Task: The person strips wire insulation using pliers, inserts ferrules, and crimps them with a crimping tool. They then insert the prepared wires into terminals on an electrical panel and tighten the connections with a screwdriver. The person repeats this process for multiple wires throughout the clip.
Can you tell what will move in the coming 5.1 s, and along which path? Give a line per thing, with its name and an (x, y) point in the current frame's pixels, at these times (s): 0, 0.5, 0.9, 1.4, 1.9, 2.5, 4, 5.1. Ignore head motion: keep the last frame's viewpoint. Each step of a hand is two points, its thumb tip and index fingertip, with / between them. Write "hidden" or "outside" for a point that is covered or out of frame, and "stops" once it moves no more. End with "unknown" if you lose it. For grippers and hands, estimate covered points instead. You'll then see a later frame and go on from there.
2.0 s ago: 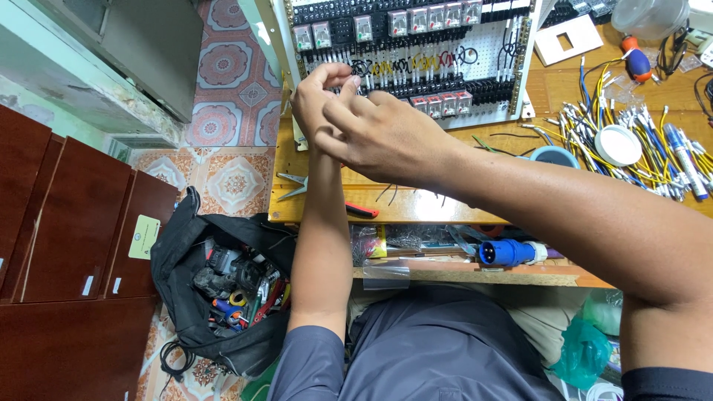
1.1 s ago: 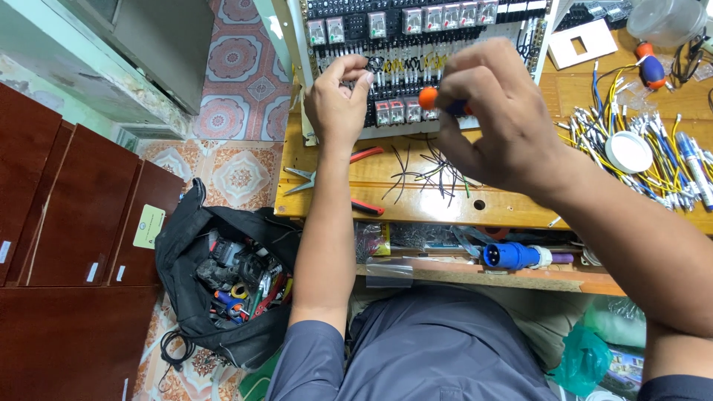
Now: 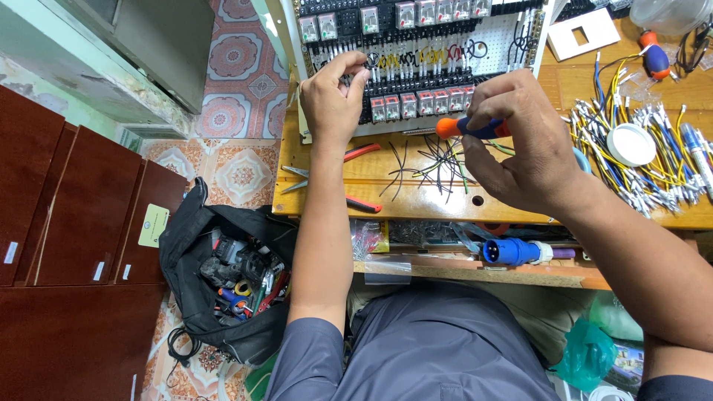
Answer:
orange and blue long screwdriver: (463, 127) (464, 129) (461, 131) (460, 133) (465, 130) (467, 131) (359, 130) hidden
left hand: (366, 72)/(364, 56) (359, 73)/(361, 54) (364, 76)/(357, 76) (366, 69)/(361, 78) (366, 70)/(361, 83) stops
right hand: (470, 132)/(478, 123) (470, 133)/(478, 126) (466, 134)/(474, 130) (470, 134)/(473, 131) (471, 132)/(476, 131) (470, 135)/(480, 131) (362, 130)/(354, 117) (356, 126)/(351, 115)

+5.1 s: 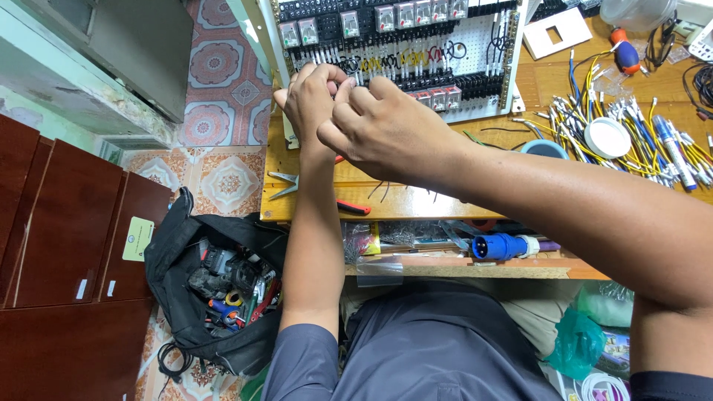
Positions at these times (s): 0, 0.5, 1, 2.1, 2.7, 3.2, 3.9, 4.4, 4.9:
orange and blue long screwdriver: hidden hidden (477, 110) (600, 223) outside outside stops
left hand: (346, 82)/(346, 89) (338, 66)/(339, 81) (343, 77)/(337, 80) (341, 66)/(334, 73) (343, 72)/(336, 72) (347, 75)/(335, 76) (567, 347)/(567, 336) (557, 378)/(605, 389) (446, 156)/(450, 145)
right hand: (346, 130)/(341, 119) (339, 110)/(354, 100) (491, 89)/(498, 97) (649, 207)/(625, 213) outside outside (640, 185)/(648, 172) (450, 172)/(451, 155) (450, 174)/(458, 165)

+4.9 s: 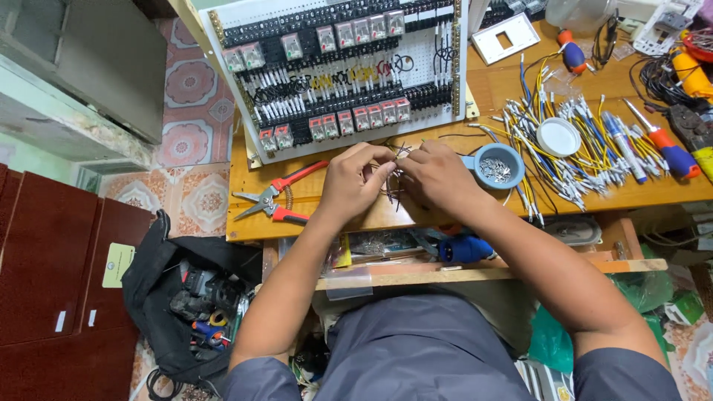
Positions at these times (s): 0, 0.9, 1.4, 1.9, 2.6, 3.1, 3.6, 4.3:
short black wire: (393, 170) (411, 209) (411, 219) (423, 184) (415, 169) (416, 170) (418, 172) (422, 196)
small white wire sleeve: hidden hidden hidden (491, 117) (424, 167) (425, 167) (424, 171) (425, 196)
left hand: (394, 167)/(396, 156) (405, 212)/(411, 210) (402, 222)/(413, 220) (423, 185)/(429, 181) (414, 168)/(421, 166) (414, 170)/(420, 168) (416, 176)/(422, 175) (423, 200)/(424, 207)
right hand: (402, 183)/(407, 175) (423, 202)/(420, 201) (523, 133)/(524, 128) (499, 128)/(501, 125) (433, 163)/(430, 160) (433, 166)/(432, 165) (431, 168)/(429, 166) (427, 196)/(435, 197)

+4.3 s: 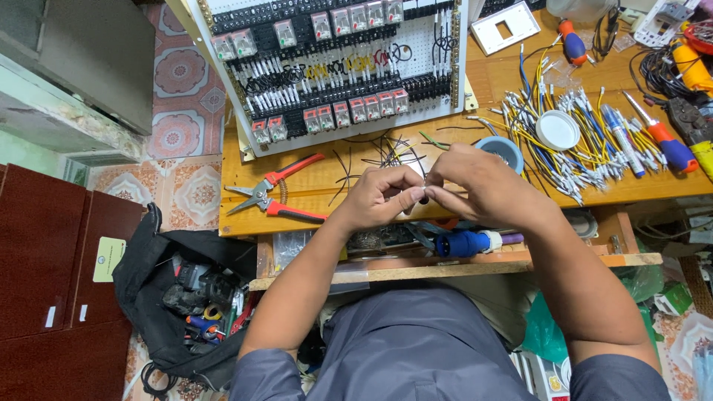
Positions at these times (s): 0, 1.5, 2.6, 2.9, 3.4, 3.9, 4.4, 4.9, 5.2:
red-handled wire snips: (267, 195) (267, 195) (267, 195) (267, 195) (268, 194) (259, 201) (264, 228) (265, 234) (268, 234)
short black wire: (421, 189) (416, 171) (379, 178) (252, 221) (169, 256) (206, 237) (215, 240) (218, 247) (218, 248)
left hand: (422, 193)/(423, 200) (414, 170)/(419, 178) (368, 180)/(385, 172) (246, 230)/(261, 218) (169, 259)/(183, 252) (203, 238)/(215, 230) (219, 238)/(223, 233) (226, 238)/(231, 239) (226, 240)/(230, 240)
right hand: (426, 189)/(435, 190) (479, 138)/(468, 129) (392, 155)/(379, 144) (293, 239)/(278, 186) (281, 219)/(264, 173) (266, 228)/(240, 189) (269, 254)/(240, 217) (270, 257)/(241, 223) (274, 255)/(245, 223)

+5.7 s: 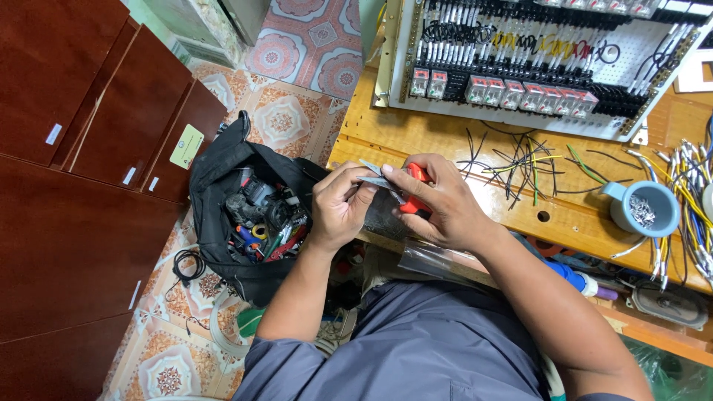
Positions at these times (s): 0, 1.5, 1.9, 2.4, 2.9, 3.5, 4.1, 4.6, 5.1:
red-handled wire snips: (399, 187) (382, 144) (390, 146) stops
short black wire: (364, 184) (343, 177) (362, 182) (410, 189) (605, 171) (575, 162) (580, 167) (584, 169) (587, 174)
small metal ferrule: hidden hidden hidden hidden hidden hidden hidden (656, 203) (664, 187)
left hand: (375, 177)/(379, 178) (339, 177)/(336, 143) (362, 182)/(361, 158) (412, 184)/(421, 186) (608, 170)/(619, 177) (580, 160)/(598, 156) (585, 170)/(602, 161) (588, 173)/(603, 164) (589, 175)/(601, 166)
right hand: (395, 211)/(387, 168) (378, 171)/(369, 134) (388, 173)/(379, 133) (638, 198)/(628, 190) (647, 223)/(645, 213) (664, 219)/(661, 213) (668, 214)/(659, 199) (663, 209)/(661, 202) (669, 192)/(666, 183)

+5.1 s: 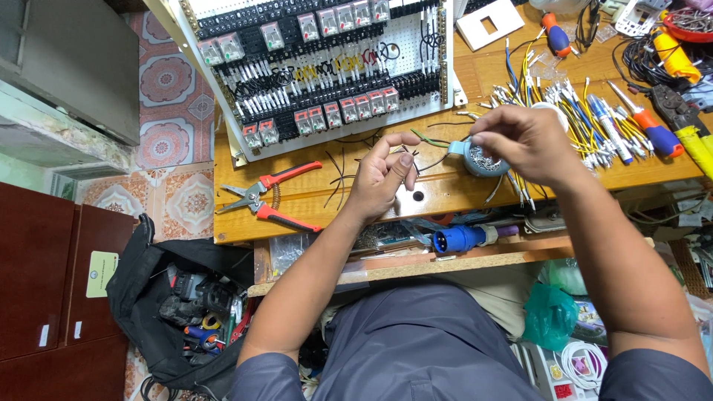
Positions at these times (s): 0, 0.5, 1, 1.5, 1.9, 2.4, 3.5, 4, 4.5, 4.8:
yellow-handled crimping tool: (692, 139) (692, 139) (692, 139) (692, 139) (692, 139) (692, 139) (692, 139) (706, 145) outside (691, 198)
small metal ferrule: (471, 138) (423, 149) (421, 150) (424, 154) (423, 156) (419, 155) (423, 149) (429, 154) (421, 155) (403, 145)
left hand: (410, 155)/(419, 143) (411, 157)/(418, 152) (411, 157)/(420, 153) (417, 161)/(425, 156) (418, 162)/(425, 158) (412, 157)/(415, 140) (416, 158)/(419, 142) (420, 162)/(421, 146) (416, 168)/(420, 150) (402, 159)/(402, 139)
right hand: (476, 141)/(471, 134) (428, 144)/(424, 141) (427, 148)/(423, 144) (428, 147)/(425, 141) (425, 151)/(424, 141) (424, 154)/(424, 138) outside outside outside (698, 155)/(670, 164)

